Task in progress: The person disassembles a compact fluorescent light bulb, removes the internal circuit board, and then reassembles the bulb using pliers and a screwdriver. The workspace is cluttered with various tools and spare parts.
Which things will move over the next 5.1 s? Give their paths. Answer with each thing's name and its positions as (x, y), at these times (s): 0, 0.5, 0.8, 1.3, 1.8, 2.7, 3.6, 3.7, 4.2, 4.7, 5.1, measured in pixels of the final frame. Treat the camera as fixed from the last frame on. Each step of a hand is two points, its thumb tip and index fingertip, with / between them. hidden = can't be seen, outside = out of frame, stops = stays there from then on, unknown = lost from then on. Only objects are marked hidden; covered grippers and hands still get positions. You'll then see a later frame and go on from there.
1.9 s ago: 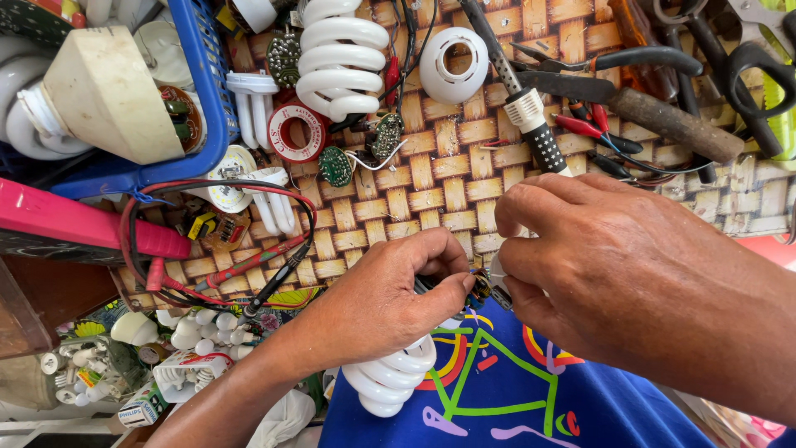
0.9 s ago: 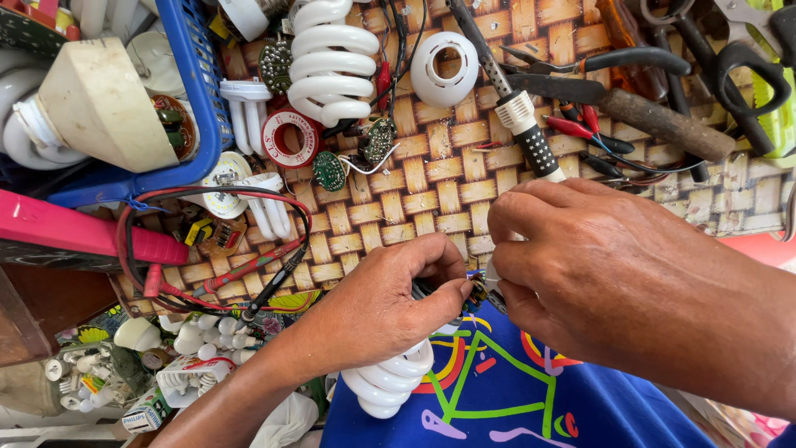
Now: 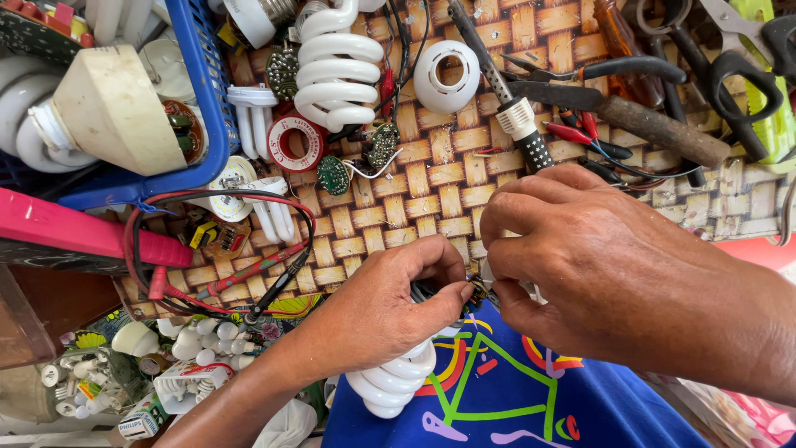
white spiral bulb with attached round circuit board: (399, 358) (409, 333) (414, 290) (426, 247) (470, 214) (496, 212) (500, 204) (499, 205) (494, 216) (495, 220) (506, 209)
white plastic bulb housing with screw base: (510, 276) (510, 274) (501, 240) (490, 191) (501, 181) (518, 187) (522, 185) (521, 186) (522, 184) (527, 184) (535, 179)
black-handled needle-nose pliers: (585, 71) (585, 71) (585, 71) (585, 71) (585, 71) (585, 71) (585, 71) (585, 71) (585, 71) (659, 74) (714, 98)
knife with worn wooden handle: (614, 111) (614, 111) (614, 111) (614, 111) (614, 111) (614, 111) (614, 111) (614, 111) (614, 111) (645, 123) (634, 139)
red and black alligator clip leads: (593, 143) (593, 143) (593, 143) (593, 143) (593, 143) (593, 143) (593, 143) (593, 143) (593, 143) (617, 141) (597, 144)
left hand: (467, 293)/(456, 295) (474, 290)/(466, 286) (471, 280)/(454, 228) (469, 224)/(453, 194) (487, 215)/(473, 184) (505, 220)/(501, 182) (510, 212)/(507, 173) (509, 214)/(507, 173) (516, 213)/(511, 174) (521, 211)/(514, 174) (529, 204)/(518, 166)
right hand: (496, 269)/(521, 279) (492, 267)/(514, 281) (479, 250)/(491, 257) (485, 204)/(483, 196) (504, 199)/(501, 192) (536, 198)/(544, 161) (566, 198)/(563, 164) (600, 180)/(602, 150) (757, 66)/(758, 50) (732, 82)/(743, 48) (766, 100)/outside

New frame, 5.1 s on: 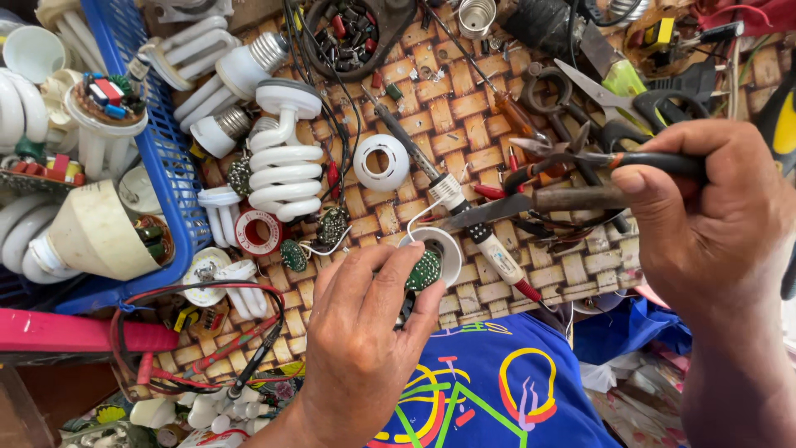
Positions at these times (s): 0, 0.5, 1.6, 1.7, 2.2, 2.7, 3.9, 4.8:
white spiral bulb with attached round circuit board: (414, 284) (415, 277) (413, 272) (412, 272) (414, 272) (412, 278) (337, 315) (361, 274)
white plastic bulb housing with screw base: (437, 255) (437, 249) (425, 250) (423, 250) (424, 249) (428, 254) (425, 279) (411, 300)
black-handled needle-nose pliers: (603, 159) (657, 211) (497, 274) (494, 274) (499, 280) (537, 204) (481, 225) (481, 225)
left hand: (438, 276)/(417, 248) (435, 274)/(415, 248) (429, 279)/(408, 247) (427, 279)/(406, 246) (429, 279)/(409, 249) (426, 281)/(406, 249) (365, 301)/(360, 254) (413, 319)/(400, 258)
right hand: (622, 169)/(654, 150) (696, 228)/(671, 224) (495, 290)/(519, 272) (499, 284)/(521, 273) (508, 298)/(529, 282) (543, 218)/(562, 212) (439, 300)/(429, 287) (435, 312)/(410, 290)

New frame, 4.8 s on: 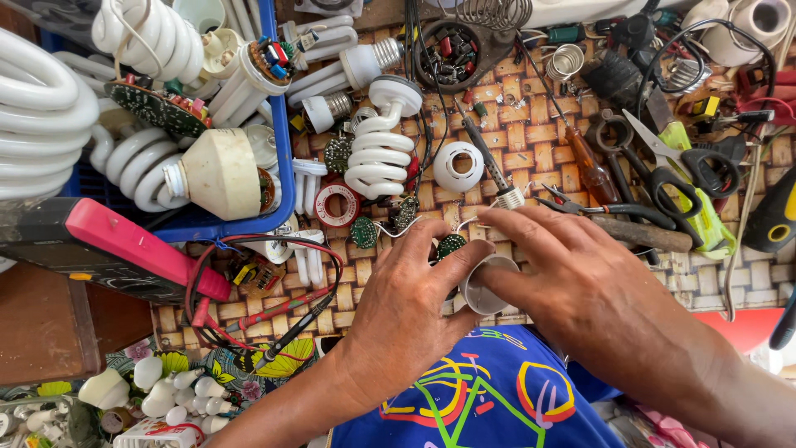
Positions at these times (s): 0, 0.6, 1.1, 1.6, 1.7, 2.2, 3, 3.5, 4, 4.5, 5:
white spiral bulb with attached round circuit board: (445, 255) (445, 282) (445, 290) (424, 317) (425, 318) (435, 315) (411, 324) (397, 298) (387, 279) (373, 267) (372, 257)
white plastic bulb housing with screw base: (490, 284) (482, 286) (493, 279) (483, 271) (482, 268) (484, 257) (596, 158) (562, 206) (558, 228) (560, 224) (547, 208)
short white wire piece: hidden hidden (529, 246) (555, 215) (563, 209) hidden hidden (444, 294) stops
left hand: (484, 303)/(487, 246) (477, 296)/(491, 250) (467, 303)/(495, 244) (485, 308)/(483, 240) (489, 311)/(484, 242) (479, 289)/(484, 226) (461, 289)/(449, 225) (438, 261)/(416, 209) (427, 247)/(402, 201) (400, 224)/(367, 179) (405, 203)/(364, 158)
right hand: (511, 296)/(495, 273) (475, 297)/(487, 294) (526, 257)/(522, 251) (565, 210)/(567, 199) (576, 199)/(582, 190) (482, 313)/(498, 222) (578, 190)/(635, 119) (544, 248)/(600, 179) (544, 279)/(608, 198) (636, 237)/(562, 178) (616, 209)/(536, 179)

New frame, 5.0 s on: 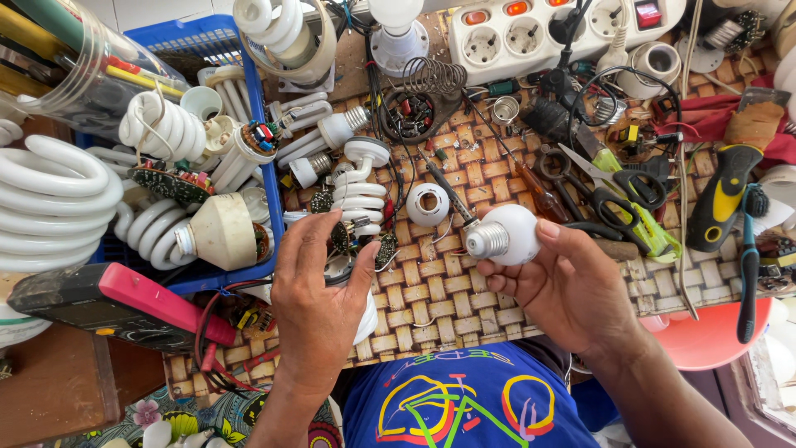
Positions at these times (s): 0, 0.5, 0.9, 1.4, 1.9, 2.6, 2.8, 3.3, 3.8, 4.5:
white spiral bulb with attached round circuit board: (348, 292) (352, 296) (350, 300) (348, 299) (372, 302) (361, 309) (363, 315) (365, 322) (371, 341) (371, 353)
white plastic bulb housing with screw base: (504, 235) (496, 240) (575, 171) (629, 113) stops
left hand: (373, 244)/(334, 211) (381, 249)/(351, 221) (375, 250)/(345, 224) (362, 250)/(328, 230) (363, 279)/(340, 254) (333, 289)/(323, 247) (350, 282)/(346, 244) (367, 285)/(370, 249) (389, 302)/(398, 269) (401, 321)/(409, 287)
right hand: (545, 232)/(485, 212) (529, 227)/(475, 226) (568, 212)/(589, 157) (468, 273)/(468, 245) (380, 344)/(382, 276) (417, 288)/(405, 255) (448, 246)/(439, 238) (430, 243)/(436, 241) (454, 277)/(450, 279) (436, 291)/(428, 290)

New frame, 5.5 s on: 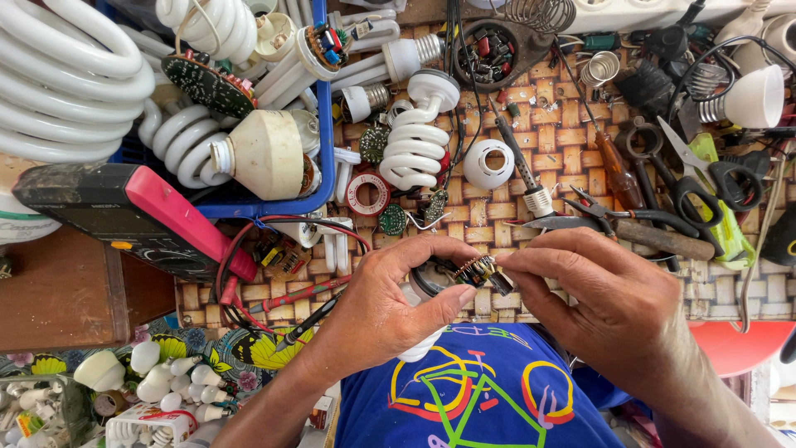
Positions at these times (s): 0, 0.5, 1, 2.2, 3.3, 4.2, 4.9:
white spiral bulb with attached round circuit board: (424, 314) (445, 262) (485, 241) (408, 270) stops
short white wire piece: (495, 264) (543, 239) (553, 234) (490, 270) (508, 273) (471, 296) (458, 301)
left hand: (470, 291)/(478, 258) (475, 252)/(475, 220) (493, 249)/(489, 206) (461, 282)/(486, 267) (460, 281)/(471, 272) (447, 307)/(435, 297) (407, 310)/(424, 298)
right hand: (510, 266)/(505, 264) (558, 227)/(546, 220) (575, 227)/(568, 222) (511, 268)/(498, 271) (547, 257)/(545, 265) (499, 293)/(513, 284) (498, 283)/(502, 301)

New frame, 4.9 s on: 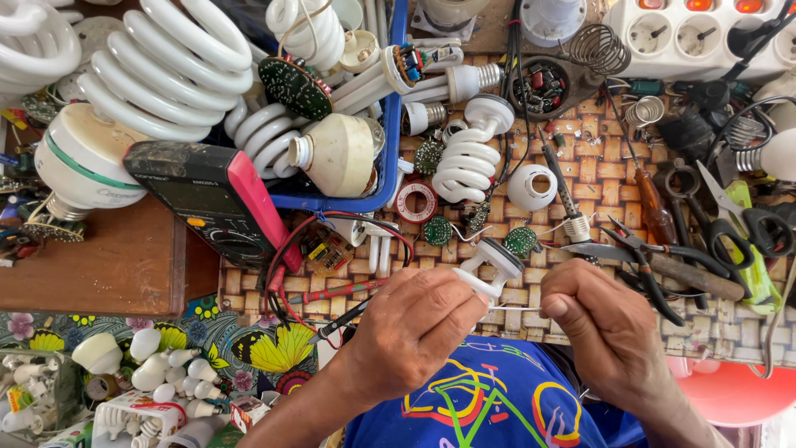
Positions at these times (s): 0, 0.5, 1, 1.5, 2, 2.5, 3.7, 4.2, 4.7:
white spiral bulb with attached round circuit board: (483, 276) (483, 276) (483, 276) (483, 276) (483, 276) (483, 276) (483, 276) (544, 248) (550, 248)
short white wire piece: (515, 309) (513, 304) (506, 301) (510, 306) (501, 311) (512, 313) (539, 297) (587, 274) (620, 266)
left hand: (470, 311)/(485, 302) (472, 311)/(482, 299) (460, 299)/(469, 296) (461, 312)/(472, 300) (462, 300)/(472, 300) (476, 321)/(490, 310) (499, 309)/(499, 299) (563, 267)/(538, 221) (538, 260)/(528, 235)
right hand: (555, 296)/(553, 314) (550, 286)/(548, 319) (529, 304)/(538, 295) (544, 300)/(540, 304) (514, 316)/(519, 297) (550, 308)/(540, 318) (566, 287)/(564, 295) (607, 275)/(605, 277) (611, 271)/(625, 262)

